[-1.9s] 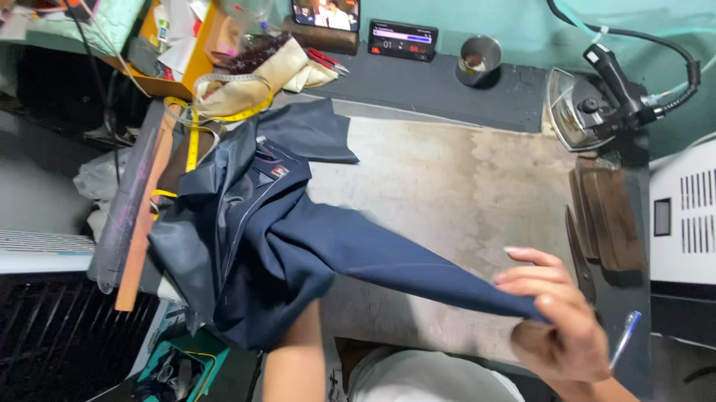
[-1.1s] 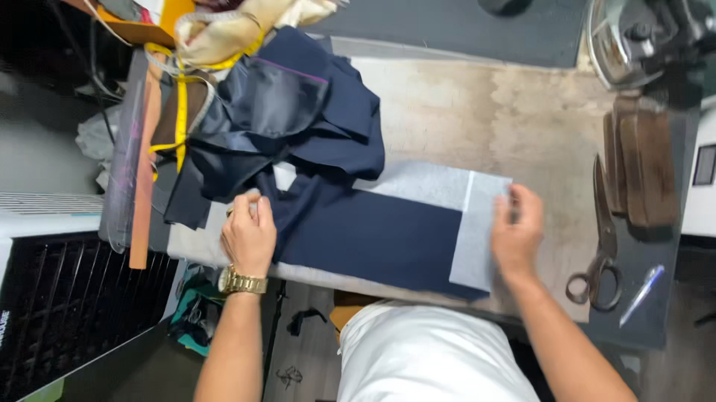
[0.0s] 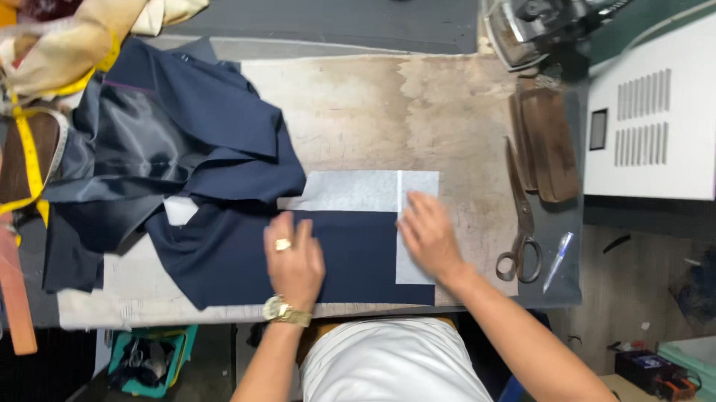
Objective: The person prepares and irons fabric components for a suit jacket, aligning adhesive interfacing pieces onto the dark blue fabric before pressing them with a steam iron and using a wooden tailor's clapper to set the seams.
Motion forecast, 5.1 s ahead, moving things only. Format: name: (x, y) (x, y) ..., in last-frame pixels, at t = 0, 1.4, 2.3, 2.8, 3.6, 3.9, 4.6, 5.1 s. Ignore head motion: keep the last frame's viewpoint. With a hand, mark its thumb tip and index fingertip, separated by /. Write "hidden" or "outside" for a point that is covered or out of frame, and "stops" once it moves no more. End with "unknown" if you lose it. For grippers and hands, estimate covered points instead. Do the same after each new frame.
dark blue suit jacket with white interfacing: (218, 195) (223, 195) (243, 193) (238, 196) (228, 196) (223, 200) (228, 195) (228, 197)
left hand: (318, 237)/(313, 217) (280, 193)/(264, 188) (287, 220)/(292, 217) (283, 208)/(288, 198) (281, 234)/(276, 216) (272, 205)/(252, 185) (279, 215)/(282, 200) (283, 220)/(283, 205)
right hand: (395, 220)/(398, 207) (311, 228)/(305, 221) (320, 230)/(315, 225) (298, 240)/(291, 234) (285, 197)/(261, 184) (291, 201)/(272, 186) (298, 249)/(294, 239) (317, 271)/(307, 265)

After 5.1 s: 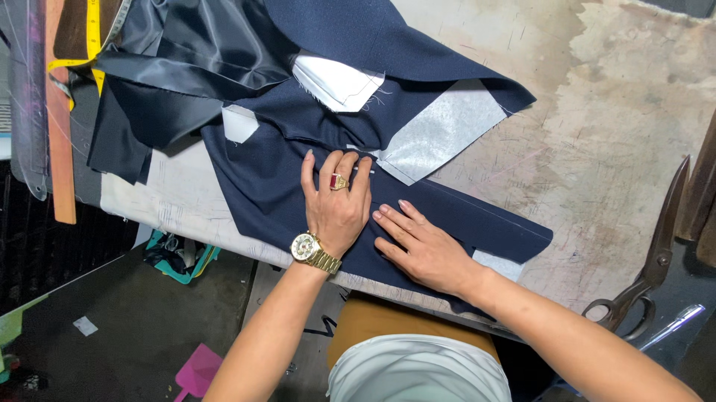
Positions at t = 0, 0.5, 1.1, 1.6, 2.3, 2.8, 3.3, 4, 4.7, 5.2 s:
left hand: (362, 176)/(368, 158) (360, 181)/(366, 157) (366, 175)/(367, 151) (367, 178)/(368, 153) (372, 181)/(377, 156) (379, 175)/(376, 160) (376, 179)/(379, 156) (383, 170)/(381, 155) (384, 171)/(385, 158) (382, 172)/(384, 160)
right hand: (382, 247)/(373, 237) (376, 180)/(374, 159) (420, 186)/(415, 174) (393, 195)/(382, 184) (395, 181)/(382, 161) (404, 201)/(393, 189) (402, 170)/(393, 149) (402, 172)/(394, 156) (406, 193)/(393, 184) (410, 201)/(400, 188)

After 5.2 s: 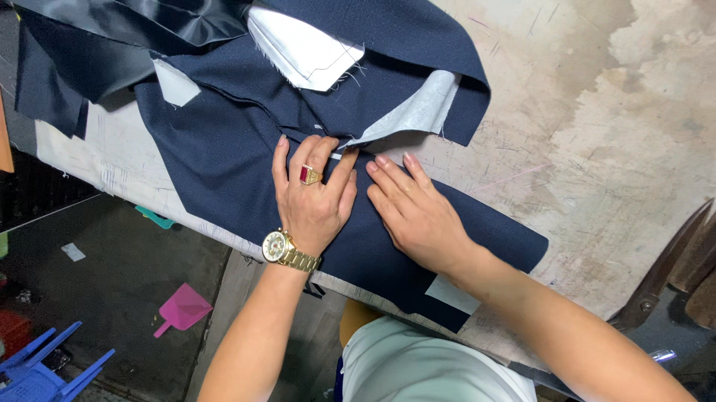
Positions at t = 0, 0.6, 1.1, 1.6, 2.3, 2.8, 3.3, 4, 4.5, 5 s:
dark blue suit jacket with white interfacing: (274, 112) (264, 104) (275, 111) (273, 123) (278, 120) (274, 122) stops
left hand: (350, 167)/(354, 153) (355, 195)/(356, 166) (455, 247)/(473, 221) (466, 252)/(483, 241) (480, 251)/(503, 230) (481, 256)/(505, 233) (483, 253)/(500, 226) unknown
right hand: (376, 206)/(368, 188) (443, 288)/(436, 278) (458, 300)/(465, 288) (478, 339)/(475, 319) (498, 290)/(504, 273) (503, 288)/(511, 270) (511, 287)/(515, 272) stops

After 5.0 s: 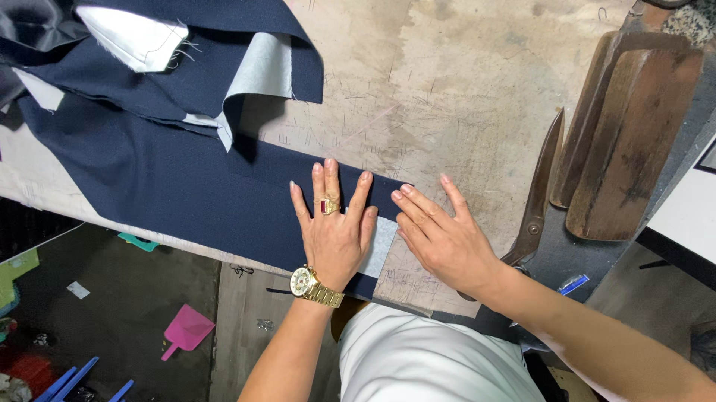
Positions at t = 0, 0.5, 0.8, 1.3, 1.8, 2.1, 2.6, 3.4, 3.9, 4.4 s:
steam iron with black handle: outside outside outside outside (462, 166) (452, 165) (463, 166) (461, 169) (454, 168) (401, 174)
left hand: (374, 208)/(369, 173) (394, 210)/(352, 174) (397, 210)/(354, 172) (394, 212)/(353, 175) (393, 207)/(337, 169) (379, 207)/(340, 170) (348, 200)/(328, 162) (344, 201)/(326, 160) (344, 198)/(324, 158) (303, 179)/(290, 145)
right hand: (396, 228)/(395, 215) (404, 232)/(403, 218) outside outside (420, 217)/(444, 173) (424, 224)/(425, 170) (539, 217)/(503, 213) (534, 221)/(497, 208) (438, 243)/(439, 195) (347, 221)/(372, 177)

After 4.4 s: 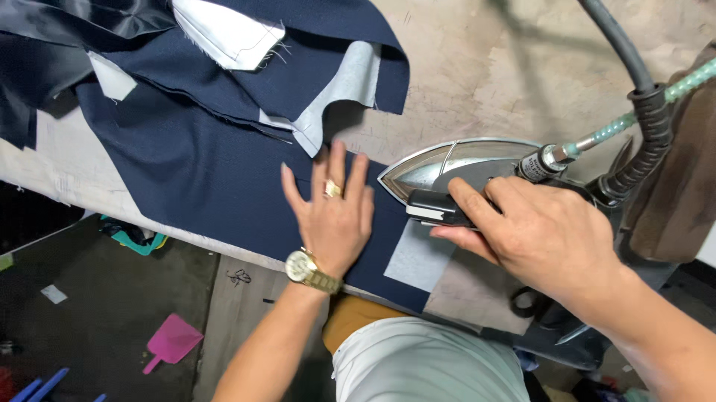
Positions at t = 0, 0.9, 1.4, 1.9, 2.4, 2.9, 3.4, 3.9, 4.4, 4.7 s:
steam iron with black handle: (475, 188) (466, 181) (435, 184) (371, 156) (382, 169) (381, 176) stops
flat dark wooden clapper: (656, 161) (656, 161) (656, 161) (656, 161) (656, 161) (656, 161) (656, 161) (698, 158) (355, 365) (256, 221)
thick brown wooden clapper: (677, 179) (677, 179) (677, 179) (677, 179) (677, 179) outside outside outside stops
left hand: (369, 188)/(363, 153) (294, 147)/(295, 130) (286, 148)/(294, 127) (264, 150)/(285, 123) (305, 274)/(308, 273) (461, 340)/(490, 338) (470, 346)/(503, 341) (438, 386)/(469, 386) (353, 387)/(366, 306) (259, 250)/(237, 199)
right hand: (435, 233)/(467, 190) (434, 234)/(464, 195) (388, 224)/(428, 190) (315, 187)/(352, 156) (310, 190)/(355, 163) (678, 161)/outside (704, 156)/outside (656, 167)/outside (364, 392)/(365, 361) (317, 204)/(335, 162)

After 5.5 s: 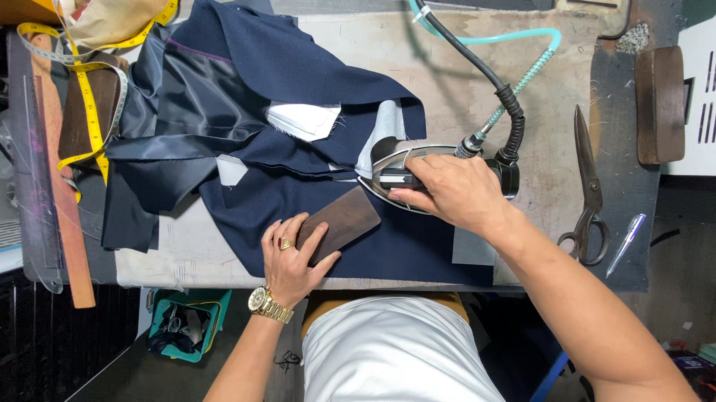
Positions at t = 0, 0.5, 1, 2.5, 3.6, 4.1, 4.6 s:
steam iron with black handle: (431, 176) (462, 179) (478, 176) (476, 179) (539, 135) (588, 2) outside
flat dark wooden clapper: (333, 227) (355, 207) (354, 200) (363, 201) (479, 192) (480, 185) (528, 93)
left hand: (338, 249)/(326, 224) (356, 229)/(349, 203) (301, 101)/(298, 84) (368, 222)/(364, 194) (466, 211)/(477, 186) (473, 210)/(479, 183) (501, 120)/(526, 92)
right hand: (394, 197)/(409, 169) (433, 194)/(461, 175) (450, 192)/(478, 175) (456, 193)/(483, 176) (556, 93)/(560, 107) outside (616, 12)/outside

